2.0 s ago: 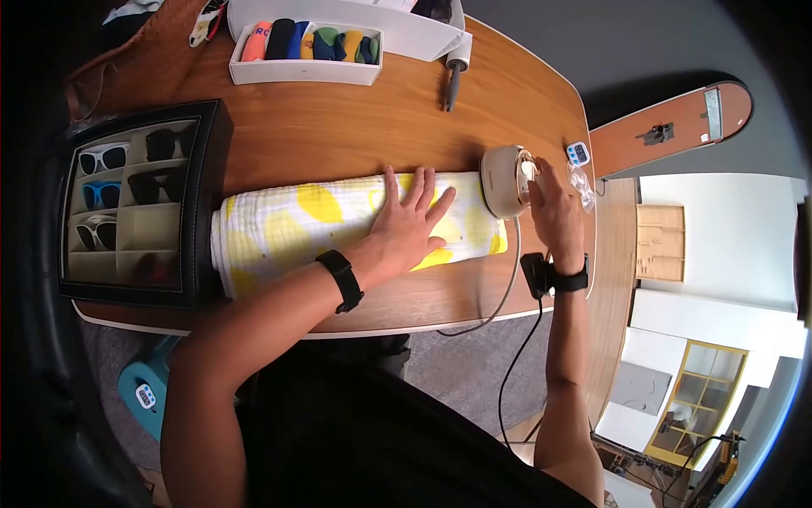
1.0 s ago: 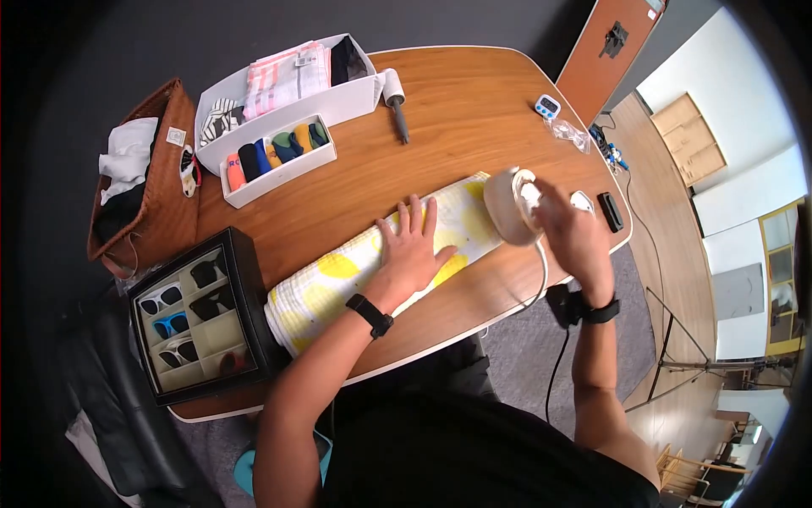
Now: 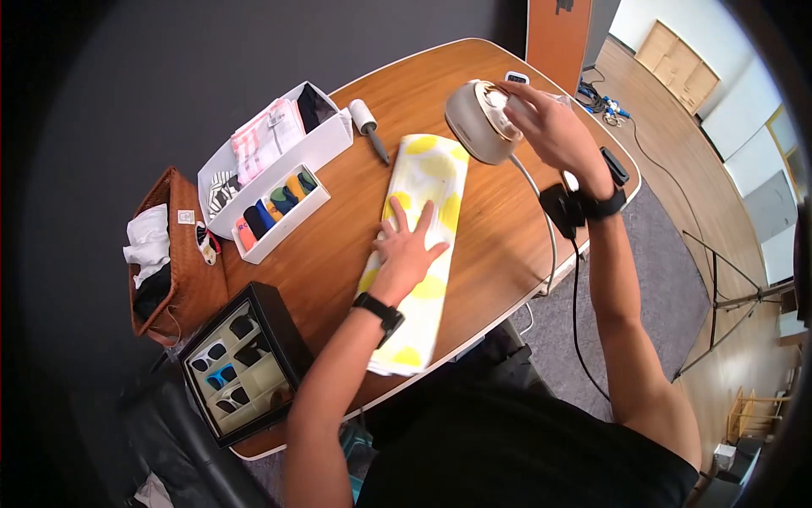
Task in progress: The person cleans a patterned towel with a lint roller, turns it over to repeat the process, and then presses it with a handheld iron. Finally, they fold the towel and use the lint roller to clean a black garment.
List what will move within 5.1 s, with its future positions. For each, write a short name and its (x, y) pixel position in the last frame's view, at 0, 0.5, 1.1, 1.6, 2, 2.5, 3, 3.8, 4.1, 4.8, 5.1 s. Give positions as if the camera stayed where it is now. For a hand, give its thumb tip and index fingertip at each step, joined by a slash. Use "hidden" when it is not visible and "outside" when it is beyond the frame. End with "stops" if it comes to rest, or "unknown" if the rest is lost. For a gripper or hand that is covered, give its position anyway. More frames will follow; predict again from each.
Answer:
white towel with yellow lemon pattern: (414, 248) (430, 238) (428, 243) (428, 242) (428, 245) (444, 232) (445, 232) (469, 267) (429, 271) (412, 285) (405, 292)
cream handheld iron: (486, 121) (494, 277) (455, 214) (444, 153) (428, 113) (544, 238) (510, 220) (614, 216) (588, 214) (461, 186) (439, 153)
left hand: (443, 247)/(428, 205) (462, 308)/(439, 263) (466, 312)/(441, 265) (466, 314)/(443, 265) (469, 311)/(443, 265) (491, 297)/(466, 258) (493, 308)/(470, 262) (483, 294)/(490, 236) (440, 295)/(437, 244) unknown
right hand: (508, 112)/(502, 89) (524, 292)/(524, 262) (474, 207)/(476, 187) (443, 134)/(450, 126) (428, 101)/(433, 97) (578, 247)/(575, 223) (533, 231)/(534, 207) (637, 237)/(639, 216) (618, 235)/(615, 211) (467, 172)/(453, 157) (449, 135)/(444, 124)

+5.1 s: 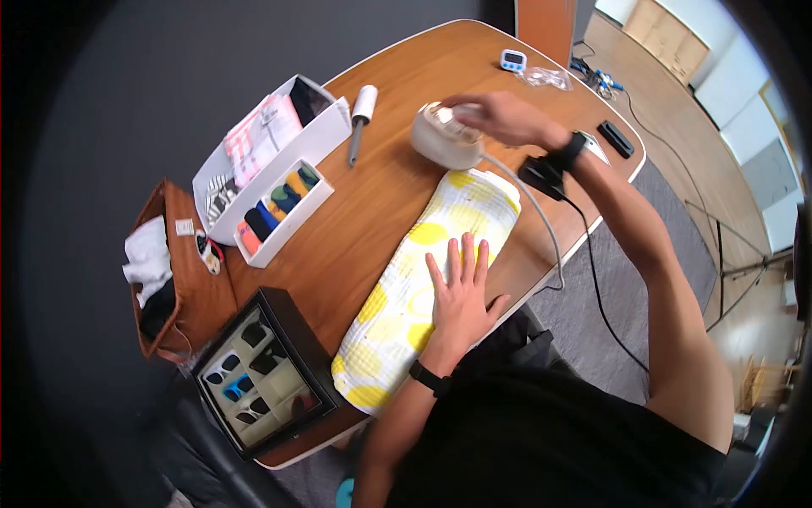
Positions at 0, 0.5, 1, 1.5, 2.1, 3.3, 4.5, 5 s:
white towel with yellow lemon pattern: (422, 282) (416, 295) (413, 294) (419, 262) (413, 240) (404, 258) (419, 249) (419, 250)
cream handheld iron: (447, 135) (497, 201) (435, 131) (513, 177) (467, 225) (449, 204) (527, 274) (504, 278)
left hand: (504, 294)/(479, 241) (503, 295)/(478, 245) (497, 285)/(469, 235) (454, 286)/(396, 250) (462, 301)/(423, 262) (429, 303)/(408, 274) (479, 308)/(448, 271) (475, 308)/(443, 273)
right hand: (457, 116)/(449, 105) (522, 188)/(508, 166) (452, 122)/(448, 100) (554, 186)/(551, 155) (495, 228)/(492, 201) (475, 215)/(468, 185) (556, 271)/(540, 245) (541, 275)/(529, 247)

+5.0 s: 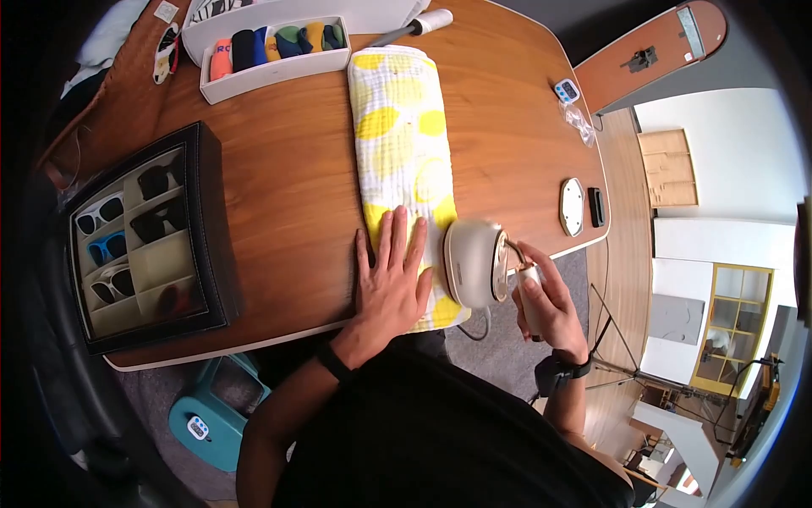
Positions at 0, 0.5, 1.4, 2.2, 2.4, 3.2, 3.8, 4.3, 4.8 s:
white towel with yellow lemon pattern: (406, 184) (408, 183) (321, 173) (316, 191) (338, 224) (408, 208) (400, 211) (396, 213) (413, 207)
cream handheld iron: (482, 263) (521, 326) (325, 227) (371, 157) (467, 128) (387, 211) (559, 145) (435, 153) (520, 123)
left hand: (427, 274)/(420, 222) (451, 297)/(440, 236) (303, 274)/(295, 253) (304, 306)/(299, 279) (312, 342)/(313, 314) (315, 257)/(303, 238) (313, 258)/(302, 236) (311, 257)/(306, 238) (318, 253)/(313, 234)
right hand: (525, 280)/(520, 249) (567, 345)/(556, 312) (370, 289)/(343, 240) (412, 175)/(390, 133) (495, 144)/(487, 107) (426, 246)/(404, 204) (564, 141)/(560, 120) (464, 156)/(452, 115) (540, 124)/(540, 98)

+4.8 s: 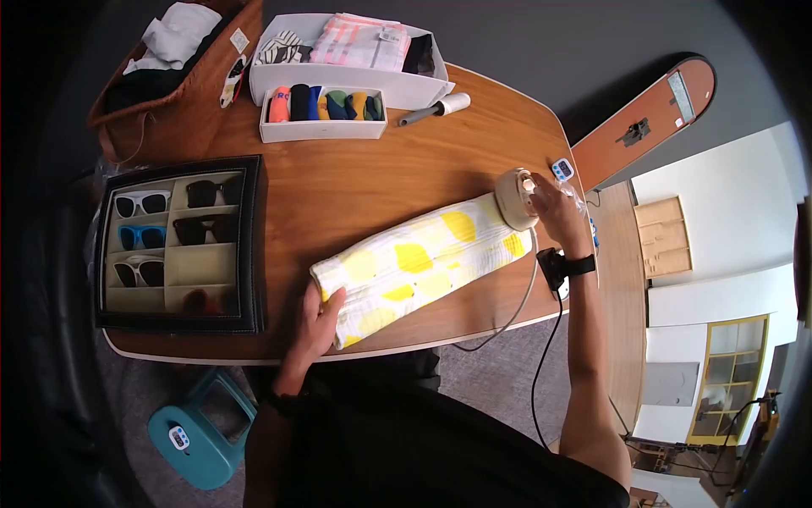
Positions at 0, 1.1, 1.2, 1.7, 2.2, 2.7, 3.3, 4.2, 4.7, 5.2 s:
white towel with yellow lemon pattern: (425, 263) (414, 259) (412, 261) (415, 256) (415, 262) (417, 260) (416, 261) (448, 226) (478, 220) (494, 222)
cream handheld iron: (518, 198) (428, 281) (457, 281) (595, 269) (497, 250) (413, 256) (537, 224) (581, 292) (568, 297) (571, 307)
left hand: (341, 290)/(338, 274) (328, 287)/(326, 268) (329, 286)/(325, 267) (327, 285)/(303, 260) (336, 266)/(335, 258) (340, 286)/(340, 271) (348, 296)/(342, 273) (464, 194)/(445, 181) (491, 290)/(503, 260) (462, 299)/(504, 275)
right hand: (534, 199)/(535, 177) (461, 296)/(452, 261) (486, 293)/(480, 260) (608, 270)/(613, 261) (526, 279)/(532, 247) (442, 276)/(440, 240) (540, 236)/(546, 213) (594, 316)/(600, 302) (583, 317)/(587, 303) (585, 326)/(589, 313)

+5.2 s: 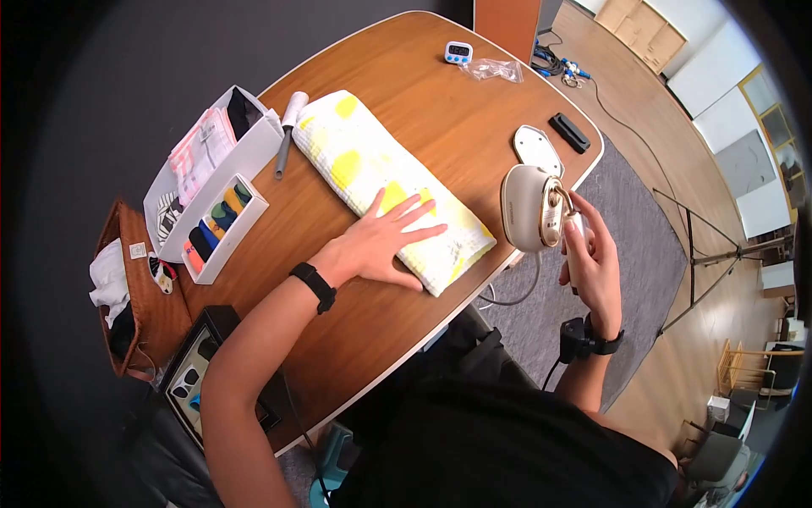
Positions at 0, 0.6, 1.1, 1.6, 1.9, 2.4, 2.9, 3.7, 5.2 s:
white towel with yellow lemon pattern: (391, 188) (398, 174) (391, 176) (338, 242) (333, 239) (345, 268) (352, 284) (357, 289) (355, 290)
cream handheld iron: (537, 210) (526, 235) (513, 170) (489, 158) (490, 167) (504, 210) (484, 149) (544, 149) (546, 148)
left hand: (419, 282)/(445, 225) (470, 242)/(484, 205) (461, 241)/(480, 212) (339, 324)/(321, 326) (418, 242)/(407, 183) (397, 275)/(421, 251) (414, 305)/(433, 283) (330, 324)/(300, 289) (318, 313)/(280, 286)
right hand: (567, 223)/(569, 198) (551, 236)/(550, 219) (534, 159)/(536, 150) (517, 156)/(514, 138) (511, 169)/(510, 151) (532, 218)/(528, 197) (501, 148)/(502, 134) (560, 137)/(558, 127) (487, 183)/(500, 154)

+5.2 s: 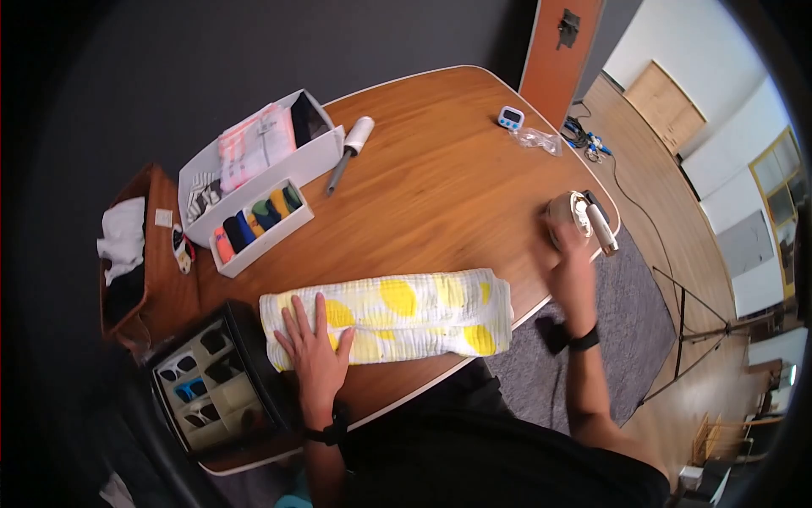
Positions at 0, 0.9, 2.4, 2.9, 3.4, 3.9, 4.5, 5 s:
white towel with yellow lemon pattern: (390, 317) (395, 358) stops
left hand: (348, 332)/(316, 298) (363, 386)/(338, 365) (324, 388)/(310, 369) (323, 387)/(317, 373) (320, 389)/(317, 373) (313, 374)/(311, 362) (316, 380)/(312, 372) (317, 380)/(313, 373)
right hand: (532, 245)/(548, 222) (426, 341)/(412, 301) (444, 318)/(418, 301) (441, 321)/(418, 304) (440, 322)/(419, 303) (441, 323)/(419, 303) (449, 409)/(446, 405) (447, 370)/(439, 363)

